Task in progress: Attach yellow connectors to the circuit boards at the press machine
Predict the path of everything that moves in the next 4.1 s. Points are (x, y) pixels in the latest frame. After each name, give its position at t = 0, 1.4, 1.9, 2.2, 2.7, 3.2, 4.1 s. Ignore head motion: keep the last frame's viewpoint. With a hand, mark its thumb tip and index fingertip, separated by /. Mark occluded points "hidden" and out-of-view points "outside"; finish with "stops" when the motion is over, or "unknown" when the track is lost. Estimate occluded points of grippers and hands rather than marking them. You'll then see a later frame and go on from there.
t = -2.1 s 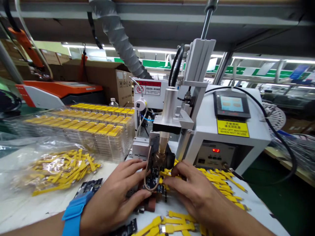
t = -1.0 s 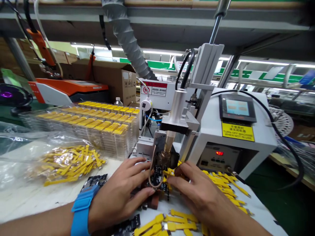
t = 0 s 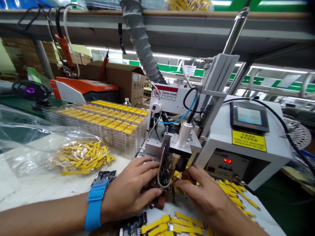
left hand: (158, 191)/(165, 174) (164, 186)/(175, 187) (163, 186)/(175, 190) (162, 185)/(173, 180) (160, 188)/(168, 173) stops

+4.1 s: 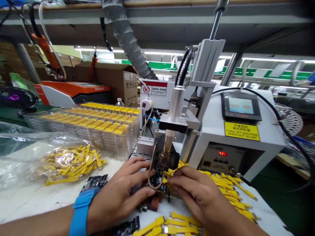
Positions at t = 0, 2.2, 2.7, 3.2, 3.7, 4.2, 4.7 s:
black circuit board: (157, 180) hidden (156, 184) (157, 178) (156, 179) (157, 190) (154, 197)
yellow connector strip: (165, 180) (165, 180) (165, 180) (166, 180) (166, 180) (167, 188) (164, 197)
yellow connector strip: (169, 173) hidden (171, 174) (169, 172) (169, 172) (167, 180) (165, 187)
left hand: (152, 189)/(161, 174) (301, 154)/(281, 141) (146, 228)/(147, 220) (152, 190)/(160, 170) (152, 189)/(155, 166) (152, 205)/(154, 166) (152, 218)/(154, 173)
right hand: (177, 186)/(166, 184) (180, 189)/(176, 172) (179, 186)/(168, 186) (179, 184)/(167, 185) (172, 182)/(166, 184) (175, 190)/(169, 190) (178, 199)/(170, 203)

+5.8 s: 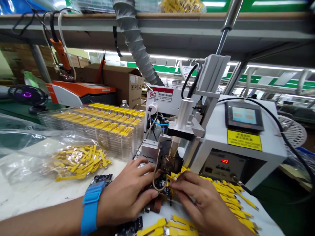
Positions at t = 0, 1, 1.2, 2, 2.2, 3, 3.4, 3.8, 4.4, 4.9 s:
black circuit board: (161, 186) (161, 182) (161, 182) (161, 186) (161, 186) (161, 194) (158, 203) (156, 213) (132, 225) (132, 225)
yellow connector strip: (169, 184) (169, 184) (169, 184) (169, 184) (169, 184) (170, 193) (167, 203) (166, 213) hidden hidden
yellow connector strip: (172, 177) (174, 176) (174, 176) (173, 176) (172, 176) (171, 184) (168, 192) (167, 201) hidden hidden
black circuit board: (102, 181) (102, 181) (102, 181) (102, 181) (102, 181) (102, 181) (102, 181) (103, 182) (104, 184) (149, 183)
left hand: (155, 192)/(165, 176) (155, 192)/(166, 173) (155, 192)/(164, 172) (136, 186)/(152, 170) (142, 188)/(151, 183) (156, 208)/(159, 172) (156, 224)/(158, 181) (133, 198)/(134, 170) (103, 191)/(115, 172) (154, 197)/(154, 158)
right hand: (179, 190)/(168, 188) (181, 190)/(171, 191) (181, 189)/(171, 190) (178, 189)/(169, 188) (177, 189)/(167, 189) (176, 195)/(171, 195) (180, 208)/(173, 212) (178, 212)/(172, 217) (201, 178)/(198, 185) (208, 197)/(210, 205)

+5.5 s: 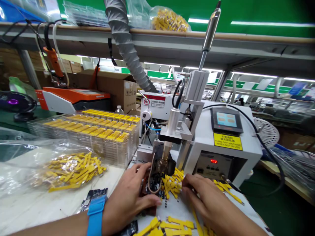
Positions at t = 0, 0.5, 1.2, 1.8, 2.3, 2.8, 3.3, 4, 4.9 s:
black circuit board: (152, 187) (154, 188) (156, 187) stops
yellow connector strip: (181, 178) (167, 178) stops
left hand: (161, 201)/(155, 169) (147, 192)/(157, 177) (149, 199)/(158, 187) (150, 196)/(162, 190) (151, 192)/(161, 199) (151, 191)/(161, 196) (149, 192)/(161, 185) (148, 193)/(163, 189) (147, 194)/(157, 179)
right hand: (186, 187)/(183, 191) (172, 188)/(163, 188) (177, 190)/(163, 189) (179, 189)/(163, 187) stops

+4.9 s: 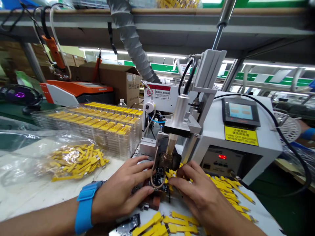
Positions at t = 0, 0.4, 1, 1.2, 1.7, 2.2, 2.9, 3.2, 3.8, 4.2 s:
black circuit board: (158, 181) (159, 181) (159, 182) (159, 182) (158, 181) (158, 189) stops
yellow connector strip: (171, 174) (172, 174) (172, 174) (172, 174) (172, 180) (176, 191) (175, 191) stops
left hand: (150, 188)/(160, 173) (151, 189)/(162, 174) (150, 190)/(159, 170) (150, 190)/(158, 169) (150, 188)/(161, 169) (150, 200)/(158, 179) (148, 199)/(160, 176) stops
right hand: (181, 185)/(168, 181) (182, 184)/(168, 184) (181, 184)/(168, 184) (182, 185)/(167, 183) (186, 180)/(172, 178) (183, 183)/(175, 186) (176, 185)/(167, 185) (174, 186)/(165, 187) (180, 184)/(169, 182) (179, 185)/(167, 182)

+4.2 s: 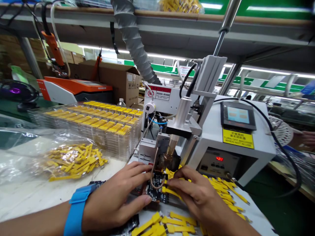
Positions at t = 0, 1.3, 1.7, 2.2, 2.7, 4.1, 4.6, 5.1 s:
black circuit board: (157, 189) (157, 189) (157, 189) (157, 189) (157, 189) (145, 214) (125, 229) (125, 229)
yellow connector strip: (172, 192) (172, 192) (172, 192) (172, 192) (172, 192) (164, 225) hidden hidden
yellow connector strip: (170, 174) (170, 174) (170, 174) (171, 174) (171, 175) (165, 208) hidden hidden
black circuit board: (97, 184) (97, 184) (97, 184) (97, 184) (97, 184) (97, 184) (111, 179) (148, 187)
yellow connector strip: hidden hidden hidden hidden hidden hidden (182, 177) (168, 177)
left hand: (148, 198)/(157, 178) (148, 198)/(163, 180) (149, 197)/(161, 177) (148, 198)/(158, 177) (148, 201)/(159, 177) (129, 163)/(120, 178) (101, 197)/(120, 174) (144, 196)/(152, 160)
right hand: (178, 186)/(166, 183) (179, 185)/(167, 185) (179, 186)/(167, 183) (179, 185)/(168, 185) (179, 185)/(168, 185) (164, 209)/(159, 205) (187, 181)/(183, 187) (173, 191)/(169, 194)

